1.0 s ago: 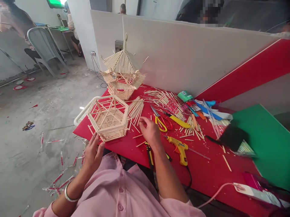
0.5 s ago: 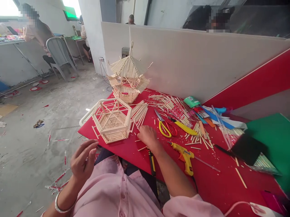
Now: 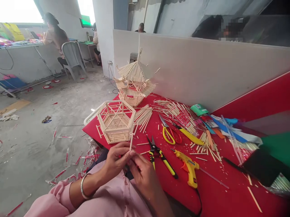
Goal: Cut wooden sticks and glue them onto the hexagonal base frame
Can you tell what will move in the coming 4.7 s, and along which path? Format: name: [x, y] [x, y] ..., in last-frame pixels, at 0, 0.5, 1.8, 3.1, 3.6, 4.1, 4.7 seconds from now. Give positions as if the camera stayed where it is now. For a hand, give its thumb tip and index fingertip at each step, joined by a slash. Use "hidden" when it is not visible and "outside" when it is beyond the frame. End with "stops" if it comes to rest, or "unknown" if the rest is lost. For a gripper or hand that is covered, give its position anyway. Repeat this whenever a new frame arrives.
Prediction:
wooden stick: [131, 142] [101, 134] [116, 127] [106, 122] [115, 129] [125, 137] [149, 141]
left hand: [133, 151]/[136, 155] [96, 133]/[100, 134] [100, 125]/[105, 127] [103, 126]/[104, 124] [109, 122]/[109, 127] [117, 134]/[117, 141] [151, 143]/[150, 145]
right hand: [129, 160]/[124, 158] [134, 147]/[130, 146] [130, 132]/[132, 123] [122, 153]/[118, 147] [149, 168]/[163, 156] [154, 145]/[154, 143] [166, 131]/[170, 127]

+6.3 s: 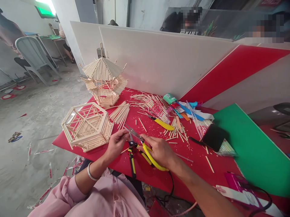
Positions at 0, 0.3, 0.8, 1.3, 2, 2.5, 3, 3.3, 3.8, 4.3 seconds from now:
wooden stick: [128, 133] [128, 132] [123, 140] [85, 141] [82, 137] [83, 136] [82, 137] stops
yellow-handled scissors: [147, 150] [151, 144] [143, 123] [146, 128] stops
left hand: [131, 133]/[131, 137] [131, 132]/[131, 132] [122, 142]/[123, 145] [70, 146]/[73, 148] [64, 143]/[69, 142] [63, 143]/[68, 142] [60, 143]/[67, 142] [60, 144]/[67, 143] [61, 144]/[67, 142] [66, 143]/[68, 143]
right hand: [140, 145]/[139, 135] [143, 139]/[145, 137] [137, 126]/[136, 118] [100, 135]/[100, 136] [101, 138]/[94, 127] [104, 136]/[96, 126] [106, 137]/[95, 127] [105, 137]/[95, 128] [104, 136]/[93, 131] [103, 137]/[94, 132]

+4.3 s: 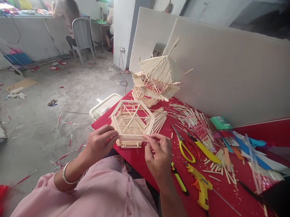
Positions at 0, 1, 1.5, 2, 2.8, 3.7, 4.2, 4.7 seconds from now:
wooden stick: [131, 137] [132, 136] [136, 142] [177, 169] [180, 149] [186, 159] [186, 163] [185, 165]
black and yellow cutting pliers: [179, 178] [179, 178] [179, 178] [179, 178] [192, 195] [174, 175] [175, 178] [174, 181]
left hand: [117, 135]/[120, 136] [119, 134]/[120, 136] [121, 143]/[127, 142] [164, 170]/[163, 173] [176, 156]/[167, 157] [171, 161]/[165, 168] [178, 168]/[164, 172] [176, 168]/[169, 172]
right hand: [150, 142]/[143, 134] [149, 142]/[143, 134] [148, 144]/[146, 141] [162, 178]/[181, 168] [179, 211]/[162, 188] [167, 181]/[171, 164] [169, 187]/[170, 166] [173, 202]/[167, 168]

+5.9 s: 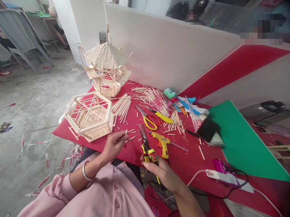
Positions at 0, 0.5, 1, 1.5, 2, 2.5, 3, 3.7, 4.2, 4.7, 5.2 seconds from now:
wooden stick: [126, 133] [124, 130] [131, 126] [131, 128] [132, 128] [130, 128] [129, 129] [131, 129] [133, 130] [129, 130] [128, 130]
yellow-handled scissors: [147, 119] [144, 117] [151, 114] [148, 145] [146, 145] [147, 145] stops
black and yellow cutting pliers: [148, 151] [134, 143] stops
left hand: [128, 135]/[130, 138] [127, 133]/[127, 132] [133, 127]/[133, 128] [137, 128]/[135, 129] [135, 128]/[134, 129] [134, 128]/[135, 131] [134, 129]/[135, 134] [134, 129]/[134, 136] [136, 128]/[134, 136] [133, 131]/[132, 138] [133, 129]/[133, 134]
right hand: [144, 161]/[137, 154] [149, 121]/[150, 115] [150, 117]/[153, 107] [141, 143]/[140, 131] [140, 142]/[138, 133] [139, 144]/[140, 132] [139, 147]/[139, 133] [141, 147]/[141, 133] [141, 144]/[142, 133] [142, 148]/[140, 132] [140, 148]/[139, 132]

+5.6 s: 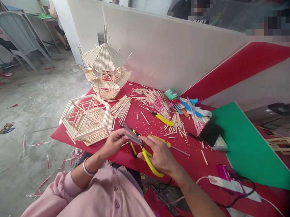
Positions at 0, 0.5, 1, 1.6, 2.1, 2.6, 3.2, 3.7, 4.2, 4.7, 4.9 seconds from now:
wooden stick: [126, 134] [130, 136] [126, 138] [107, 146] [70, 122] [68, 108] hidden hidden hidden hidden hidden
yellow-handled scissors: [145, 153] [149, 121] [146, 122] stops
left hand: [131, 137]/[131, 139] [131, 136]/[129, 139] [127, 137]/[125, 141] [108, 148]/[108, 149] [69, 123]/[76, 127] [70, 110]/[69, 111] [92, 127]/[89, 130] [90, 130]/[88, 133] [89, 130]/[85, 133] [90, 129]/[87, 132] [90, 128]/[88, 132]
right hand: [137, 152]/[138, 139] [149, 120]/[150, 113] [125, 137]/[126, 139] [110, 150]/[107, 152] [117, 131]/[119, 145] [109, 137]/[113, 148] [116, 137]/[118, 147] [118, 137]/[120, 148] [117, 139]/[119, 148] [120, 140]/[122, 150] [122, 141]/[124, 151]

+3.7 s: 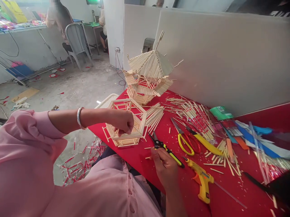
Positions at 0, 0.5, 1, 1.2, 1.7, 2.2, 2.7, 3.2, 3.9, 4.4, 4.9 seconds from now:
yellow hot glue gun: [202, 178] [202, 178] [202, 178] [202, 178] [202, 178] [197, 172] [246, 192] [169, 142] [142, 134] [143, 134] [150, 135]
left hand: [128, 134]/[127, 137] [126, 134]/[125, 136] [127, 132]/[125, 135] [127, 132]/[126, 135] [128, 133]/[126, 136] [128, 133]/[124, 134] [128, 134]/[126, 135] [128, 133]/[127, 135] [126, 128]/[125, 131] [127, 128]/[127, 132] [128, 130]/[126, 133]
right hand: [152, 150]/[152, 161] [151, 151]/[151, 161] [153, 153]/[153, 164] [155, 154]/[155, 165] [155, 156]/[155, 167] [201, 185]/[207, 182] [216, 183]/[226, 181] [154, 145]/[169, 150] [140, 138]/[145, 137] [142, 139]/[146, 136] [150, 139]/[153, 141]

